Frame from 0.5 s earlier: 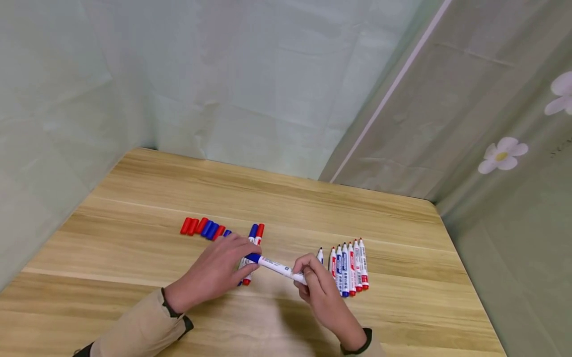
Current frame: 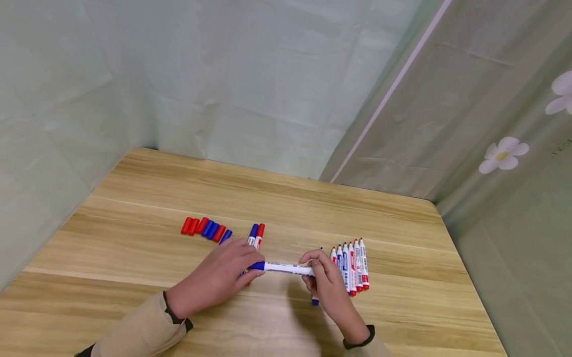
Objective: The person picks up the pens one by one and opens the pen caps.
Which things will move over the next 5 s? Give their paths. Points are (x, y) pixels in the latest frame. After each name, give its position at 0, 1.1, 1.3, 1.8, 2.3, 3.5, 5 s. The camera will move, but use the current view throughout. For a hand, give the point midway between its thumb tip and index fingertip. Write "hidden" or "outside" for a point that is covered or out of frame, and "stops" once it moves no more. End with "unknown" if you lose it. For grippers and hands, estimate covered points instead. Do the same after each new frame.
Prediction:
blue whiteboard marker: (288, 269) (286, 290) (285, 289) (284, 292) (343, 253) (315, 278) (313, 271)
blue marker cap: (257, 266) (268, 289) (268, 288) (266, 291) (230, 264) (226, 259) (233, 250)
left hand: (254, 271) (258, 296) (258, 296) (256, 303) (216, 274) (214, 266) (219, 259)
right hand: (297, 263) (269, 295) (271, 295) (271, 300) (324, 257) (298, 268) (291, 279)

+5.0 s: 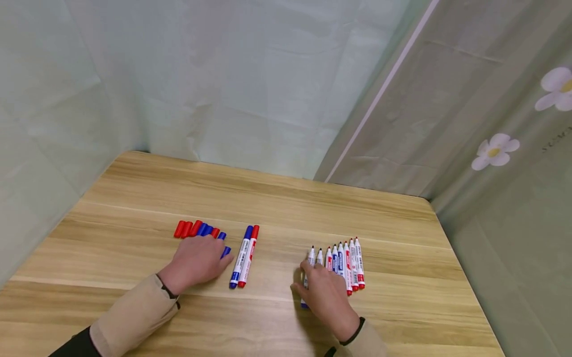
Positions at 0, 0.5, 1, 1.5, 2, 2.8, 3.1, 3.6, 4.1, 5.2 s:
blue whiteboard marker: (308, 272) (316, 262) stops
red whiteboard marker: (248, 260) (248, 260) (248, 260) (248, 258) (251, 258) (283, 267) (286, 273) (294, 279) (285, 277) (282, 307)
red marker cap: (255, 231) (255, 231) (255, 231) (256, 230) (258, 233) (304, 241) (298, 238) (293, 238) (269, 264) (271, 306)
left hand: (213, 262) (222, 267) (242, 262) (236, 271) (236, 277) (260, 287) (268, 296) (260, 286) (257, 256) (260, 315)
right hand: (287, 281) (288, 282) (288, 279) (284, 277) (281, 278) (277, 262) (274, 263) (276, 260) (268, 278) (265, 314)

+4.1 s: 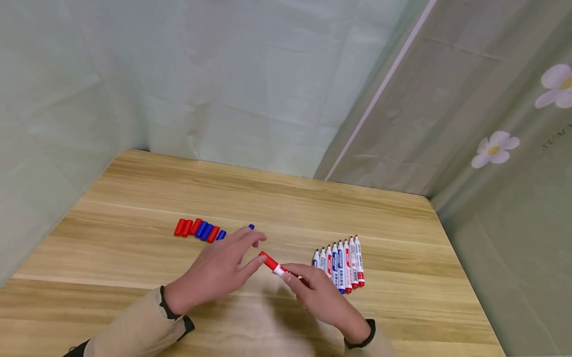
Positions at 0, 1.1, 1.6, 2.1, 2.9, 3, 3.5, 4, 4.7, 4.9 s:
red whiteboard marker: (285, 275) (282, 304) (282, 308) (337, 272) (329, 290) (326, 291) (300, 295) (304, 293) (306, 288) (305, 288)
red marker cap: (269, 262) (271, 303) (271, 306) (256, 298) (233, 286) (234, 286) (239, 289) (240, 289) (237, 285) (230, 271)
left hand: (256, 254) (260, 312) (262, 318) (221, 289) (231, 294) (231, 295) (236, 298) (237, 298) (237, 291) (227, 277)
right hand: (268, 275) (264, 312) (266, 315) (322, 273) (312, 261) (306, 268) (287, 282) stops

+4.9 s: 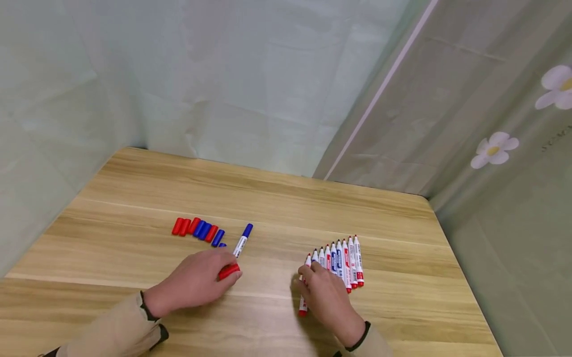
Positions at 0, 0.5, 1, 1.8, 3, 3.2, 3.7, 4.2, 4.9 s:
red whiteboard marker: (304, 288) (305, 287) (306, 286) (307, 288) (312, 274) stops
red marker cap: (229, 271) (211, 256) (213, 262) hidden (226, 251) stops
blue whiteboard marker: (240, 248) (240, 248) (240, 248) (234, 255) (271, 269) (280, 278) (295, 261) (288, 279) (283, 296)
blue marker cap: (248, 230) (248, 230) (248, 230) (246, 227) (287, 242) (293, 245) (281, 249) (273, 276) (267, 293)
left hand: (225, 277) (200, 265) (203, 270) (222, 252) (260, 274) (269, 281) (260, 282) (262, 280) (255, 301)
right hand: (287, 281) (287, 281) (288, 281) (291, 281) (277, 270) (273, 270) (277, 266) (267, 283) (259, 305)

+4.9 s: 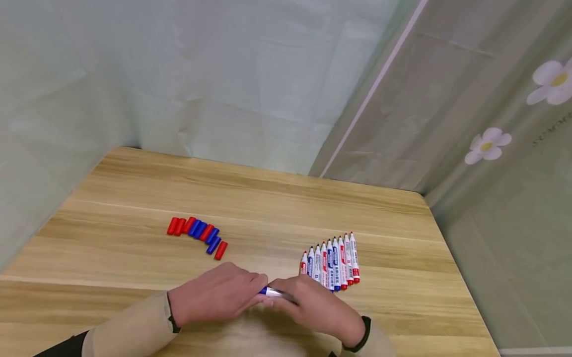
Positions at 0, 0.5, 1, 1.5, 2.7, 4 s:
blue whiteboard marker: (277, 294) (271, 297) (266, 301) (341, 253) (325, 291) (290, 289)
blue marker cap: (263, 291) (259, 296) (255, 300) (223, 289) (239, 293) (251, 294)
left hand: (251, 299) (250, 308) (247, 315) (211, 310) (236, 304) (253, 299)
right hand: (255, 303) (258, 306) (257, 310) (326, 260) (309, 267) (276, 285)

